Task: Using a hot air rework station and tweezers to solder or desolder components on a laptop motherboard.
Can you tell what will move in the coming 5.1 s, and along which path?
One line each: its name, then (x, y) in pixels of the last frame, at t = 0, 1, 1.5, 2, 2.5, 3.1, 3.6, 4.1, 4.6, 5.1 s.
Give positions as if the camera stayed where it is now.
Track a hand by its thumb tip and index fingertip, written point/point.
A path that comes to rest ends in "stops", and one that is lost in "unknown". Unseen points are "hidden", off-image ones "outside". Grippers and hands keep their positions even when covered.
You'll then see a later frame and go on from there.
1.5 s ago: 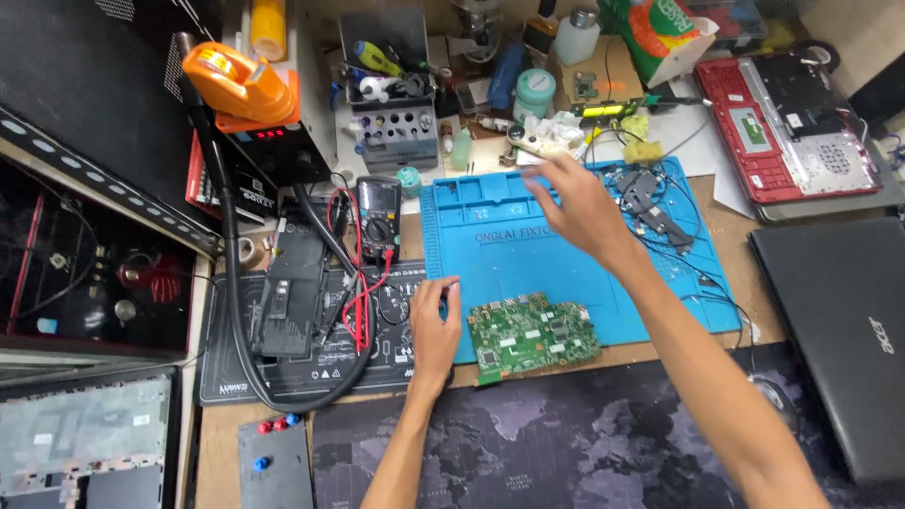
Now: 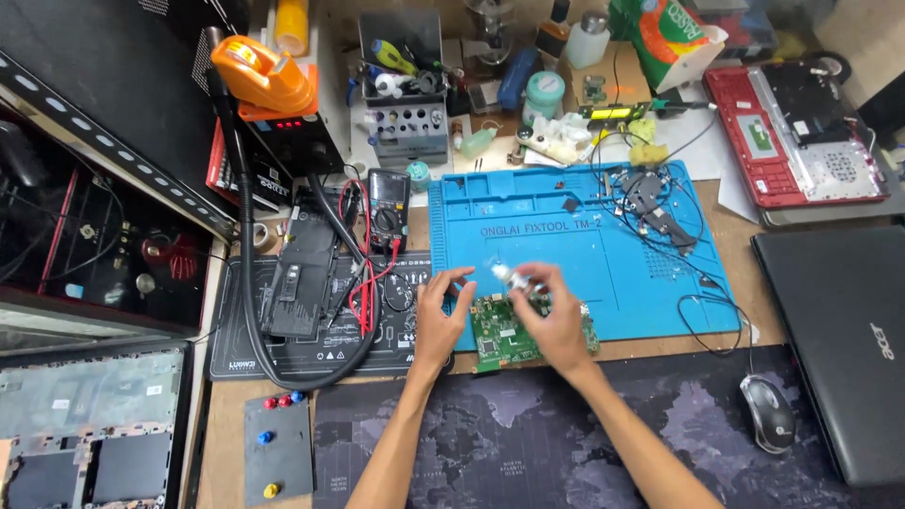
small flux bottle with white needle cap: (518, 280) (530, 279) (522, 294) (521, 295) (522, 296) (524, 300) (523, 300) (522, 302) (526, 282) (529, 273)
left hand: (472, 280)/(476, 271) (510, 358)/(474, 300) (510, 363)/(477, 304) (511, 362)/(478, 307) (511, 362)/(478, 306) (511, 362)/(478, 306) (511, 363)/(477, 306) (511, 362)/(478, 306) (510, 360)/(476, 302) (508, 351)/(476, 296)
right hand: (513, 295)/(517, 275) (530, 287)/(528, 268) (522, 296)/(522, 290) (519, 298)/(521, 293) (519, 297)/(519, 292) (522, 302)/(523, 295) (521, 303)/(521, 297) (518, 303)/(520, 300) (525, 294)/(536, 282) (526, 290)/(551, 269)

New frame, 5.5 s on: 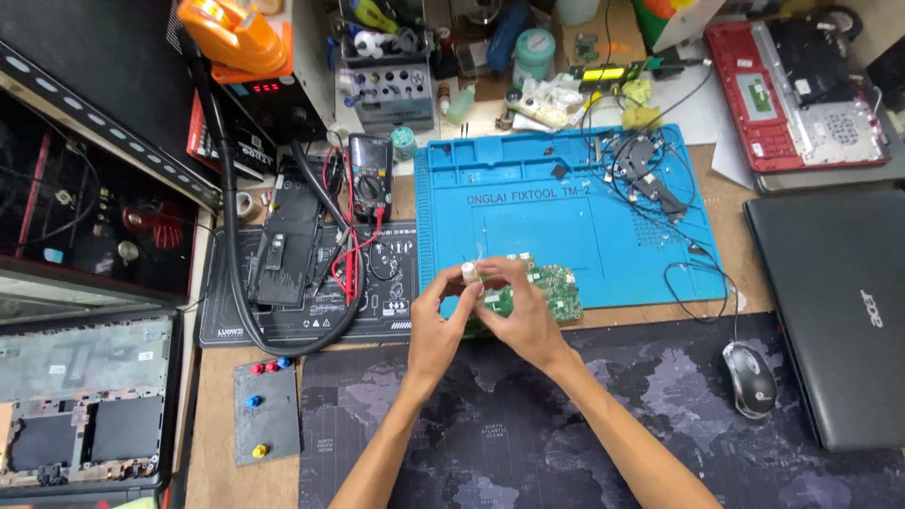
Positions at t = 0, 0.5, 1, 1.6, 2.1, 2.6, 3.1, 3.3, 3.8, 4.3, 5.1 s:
small flux bottle with white needle cap: (474, 274) (482, 258) (494, 263) (500, 267) (499, 270) (492, 258) (488, 113) (486, 111) (469, 116) (486, 108) (462, 111)
left hand: (481, 284)/(482, 265) (483, 269)/(494, 243) (492, 274)/(505, 245) (490, 277)/(509, 248) (490, 278)/(506, 250) (478, 264)/(470, 223) (452, 256)/(452, 235) (450, 256)/(451, 237) (410, 240)/(421, 233) (415, 241)/(426, 234) (287, 218)/(312, 240)
right hand: (465, 306)/(481, 264) (518, 268)/(514, 265) (542, 256)/(540, 234) (537, 266)/(539, 234) (532, 271)/(536, 246) (489, 269)/(486, 252) (479, 117)/(484, 106) (481, 115)/(487, 92) (480, 126)/(490, 132) (482, 112)/(485, 102) (380, 305)/(358, 289)

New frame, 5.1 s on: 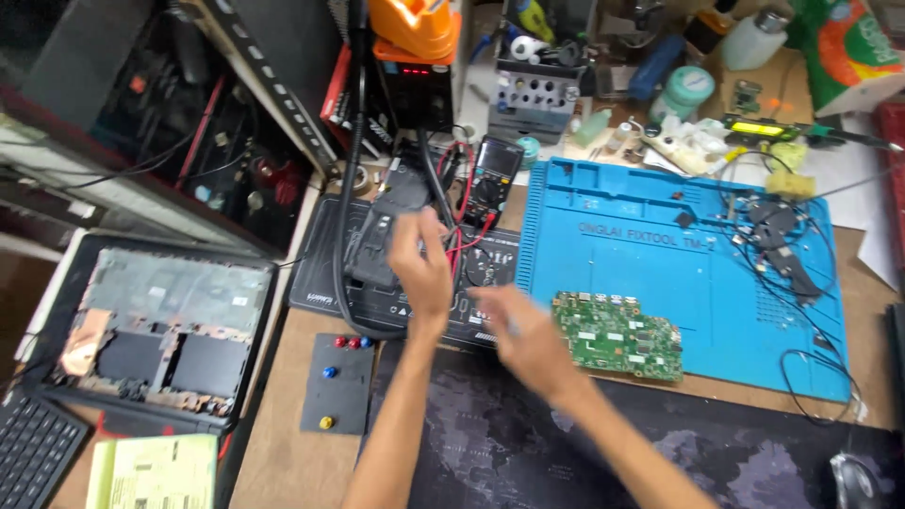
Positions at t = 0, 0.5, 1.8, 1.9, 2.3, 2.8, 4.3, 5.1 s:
black hot air gun with hose: (358, 49) (355, 79) (647, 377) (680, 372) (768, 350) (641, 370) (534, 245) (527, 260)
left hand: (425, 210)/(441, 237) (364, 126)/(344, 122) (553, 333)/(563, 312) (546, 333)/(556, 312) (444, 286)/(435, 258) (608, 395)/(605, 335) (546, 224)/(533, 233) (522, 215)/(510, 227)
right hand: (483, 316)/(468, 295) (434, 362)/(432, 324) (616, 385)/(614, 352) (641, 382)/(633, 344) (784, 328)/(757, 297) (628, 341)/(625, 321) (528, 113)/(543, 97) (679, 314)/(682, 315)

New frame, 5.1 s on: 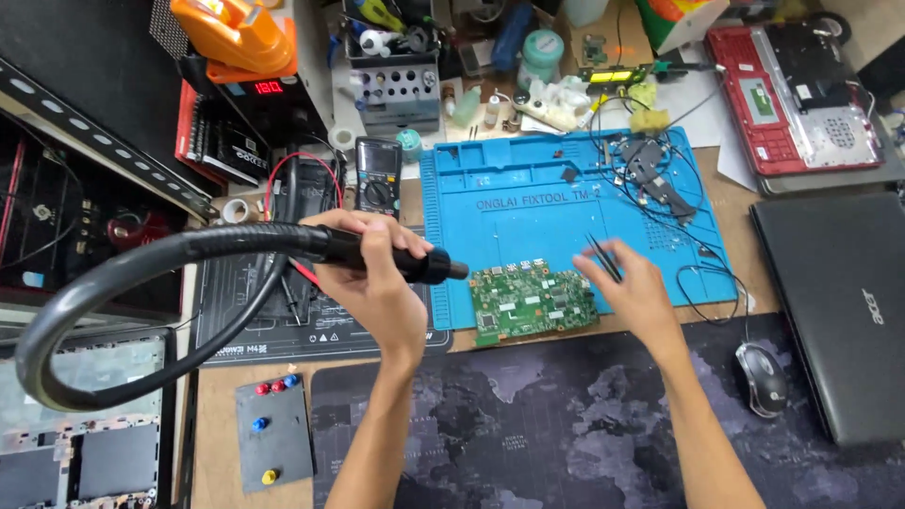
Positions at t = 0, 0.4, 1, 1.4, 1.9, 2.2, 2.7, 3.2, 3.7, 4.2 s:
black hot air gun with hose: (389, 257) (380, 261) (454, 234) (455, 228) (460, 228) stops
black tweezers: (604, 259) (605, 318) (571, 260) (538, 247) (527, 253) stops
green laptop motherboard: (532, 301) (520, 301) (505, 297) stops
left hand: (377, 213)/(366, 228) (359, 219)/(345, 231) (481, 222)/(478, 226) (484, 221)/(479, 227) (488, 218)/(484, 231) (489, 219)/(487, 232) (486, 221)/(484, 235) stops
right hand: (576, 262)/(581, 261) (579, 318)/(583, 321) (578, 267)/(560, 245) (520, 254)/(505, 242) stops

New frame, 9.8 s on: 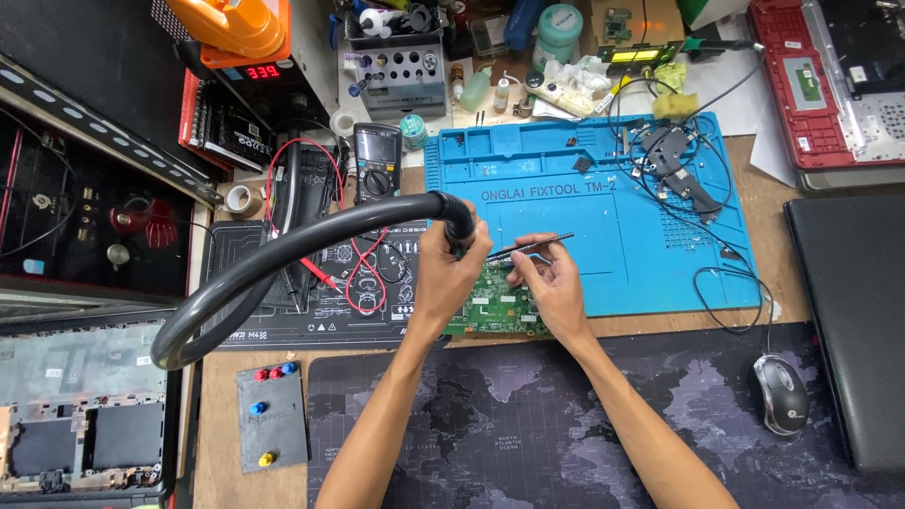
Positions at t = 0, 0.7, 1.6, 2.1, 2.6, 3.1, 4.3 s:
black hot air gun with hose: (457, 225) (447, 222) (439, 219) (402, 222) stops
black tweezers: (530, 246) (526, 252) (517, 259) (557, 189) (554, 143) (544, 147) (560, 147)
left hand: (485, 224)/(483, 239) (476, 219)/(474, 228) (470, 217)/(466, 225) (440, 208)/(427, 217) stops
right hand: (518, 256)/(516, 241) (513, 259)/(510, 248) (501, 266)/(499, 259) (550, 193)/(553, 184) (547, 148)/(548, 139) (533, 152)/(532, 143) (552, 150)/(552, 142)

